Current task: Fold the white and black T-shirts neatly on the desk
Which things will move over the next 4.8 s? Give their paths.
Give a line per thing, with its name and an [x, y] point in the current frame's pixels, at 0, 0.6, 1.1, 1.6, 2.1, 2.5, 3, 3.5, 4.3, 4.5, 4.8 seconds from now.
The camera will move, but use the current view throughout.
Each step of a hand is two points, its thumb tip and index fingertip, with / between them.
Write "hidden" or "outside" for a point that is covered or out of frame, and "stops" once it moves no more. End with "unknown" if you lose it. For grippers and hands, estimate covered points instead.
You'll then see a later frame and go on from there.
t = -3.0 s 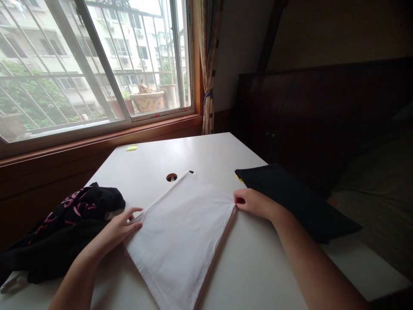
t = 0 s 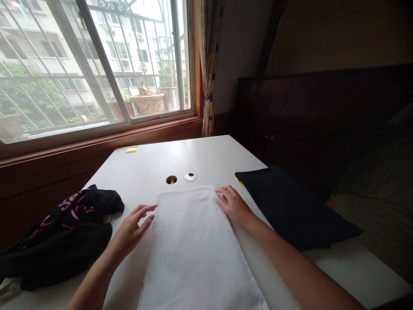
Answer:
left hand: [154, 217]/[158, 209] [165, 227]/[165, 209] [164, 224]/[164, 207] [160, 220]/[161, 213] [165, 219]/[166, 204] [163, 221]/[164, 204] [161, 219]/[160, 203] [157, 216]/[158, 202] [156, 219]/[162, 211] [162, 224]/[170, 217] [160, 217]/[165, 207]
right hand: [219, 199]/[215, 193] [214, 199]/[211, 188] [215, 201]/[210, 191] [215, 204]/[209, 196] [210, 208]/[203, 198] [178, 227]/[174, 206] [206, 198]/[205, 186] [211, 196]/[210, 187] stops

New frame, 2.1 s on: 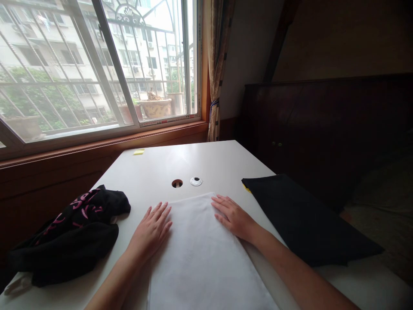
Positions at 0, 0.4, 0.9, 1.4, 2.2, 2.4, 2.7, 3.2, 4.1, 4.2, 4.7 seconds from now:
folded white T-shirt: [200, 251] [200, 251] [200, 251] [200, 251] [200, 251] [200, 251] [199, 249] [187, 240] [183, 233] [183, 233] [184, 237]
left hand: [170, 223]/[172, 208] [169, 225]/[170, 208] [166, 223]/[166, 207] [162, 220]/[164, 206] [162, 222]/[168, 215] [167, 228]/[175, 222] [165, 221]/[171, 210] [151, 209]/[153, 200] outside outside outside/[158, 309]
right hand: [217, 214]/[209, 204] [184, 232]/[180, 211] [212, 204]/[211, 192] [217, 202]/[216, 192] [218, 202]/[215, 194] [218, 203]/[217, 196] [218, 205]/[215, 194] [213, 209]/[208, 201] [182, 307]/[189, 302] [185, 307]/[187, 301] [246, 248]/[235, 253]

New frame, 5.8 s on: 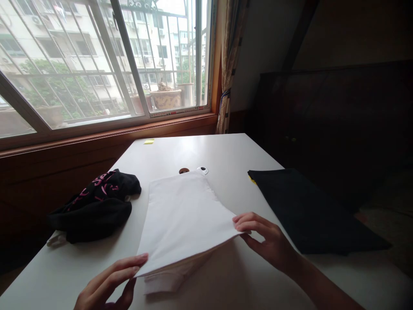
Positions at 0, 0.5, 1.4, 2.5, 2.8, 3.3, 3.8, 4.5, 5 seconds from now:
folded white T-shirt: [184, 221] [185, 230] [186, 229] [186, 229] [186, 229] [209, 228] [213, 226] [258, 217] [326, 202]
right hand: [244, 236]/[239, 235] [243, 258]/[242, 264] [206, 200]/[207, 187] [210, 198]/[208, 188] [210, 204]/[210, 191] [231, 211]/[229, 198] [243, 217]/[243, 200] [284, 209]/[273, 193] [352, 177]/[339, 166]

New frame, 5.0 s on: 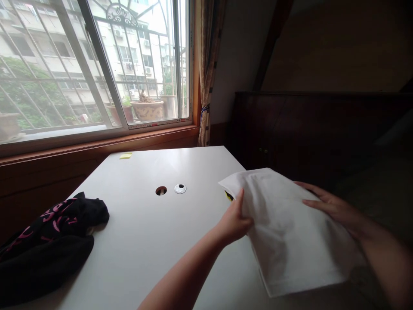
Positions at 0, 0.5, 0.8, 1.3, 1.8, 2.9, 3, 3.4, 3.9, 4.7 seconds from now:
folded white T-shirt: [284, 226] [280, 231] [283, 231] [287, 236] [287, 239] [283, 232] stops
left hand: [253, 226]/[239, 189] [255, 247]/[248, 221] [265, 253]/[259, 222] [266, 259]/[256, 226] [228, 196]/[227, 189] [251, 237]/[257, 224] [252, 252]/[259, 235] [261, 295]/[272, 272] [260, 291]/[271, 270] [209, 218]/[211, 207]
right hand: [304, 198]/[295, 186] [309, 228]/[302, 213] [318, 227]/[310, 213] unknown

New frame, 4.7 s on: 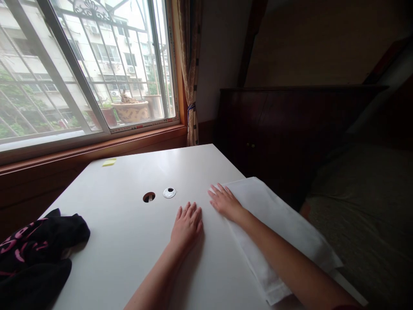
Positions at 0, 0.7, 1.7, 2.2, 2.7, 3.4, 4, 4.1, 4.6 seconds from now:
left hand: [200, 221]/[202, 209] [200, 221]/[202, 209] [197, 221]/[198, 208] [196, 221]/[199, 208] [196, 220]/[199, 209] [197, 221]/[201, 211] [197, 221]/[201, 211] [197, 222]/[201, 212] [193, 227]/[198, 215]
right hand: [211, 201]/[208, 191] [255, 181]/[249, 179] [206, 221]/[202, 206] [209, 203]/[208, 191] [212, 216]/[207, 203] [269, 195]/[269, 192] [238, 227]/[235, 210] [237, 240]/[231, 221] [311, 223]/[299, 212]

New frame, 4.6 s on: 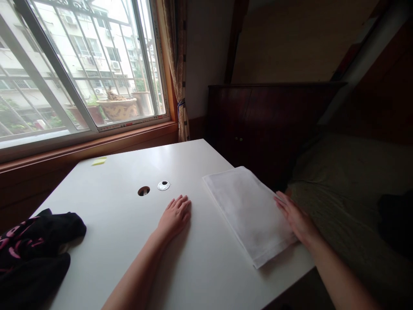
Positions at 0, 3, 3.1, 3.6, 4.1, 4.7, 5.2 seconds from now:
black T-shirt with pink print: [34, 254] [168, 230] [179, 228] [177, 235] [179, 237] [178, 231] [150, 247]
crumpled white cloth: hidden [97, 262] [97, 262] [46, 295] outside [1, 286] [1, 286]
left hand: [187, 213]/[191, 203] [100, 189]/[104, 187] [111, 195]/[112, 191] [113, 246]/[115, 229] [76, 232]/[77, 222] [135, 283]/[149, 267] unknown
right hand: [285, 198]/[276, 191] [225, 187]/[217, 187] [228, 180]/[223, 179] [205, 202]/[210, 185] [216, 197]/[218, 185] [189, 252]/[184, 234] [198, 185]/[198, 187]

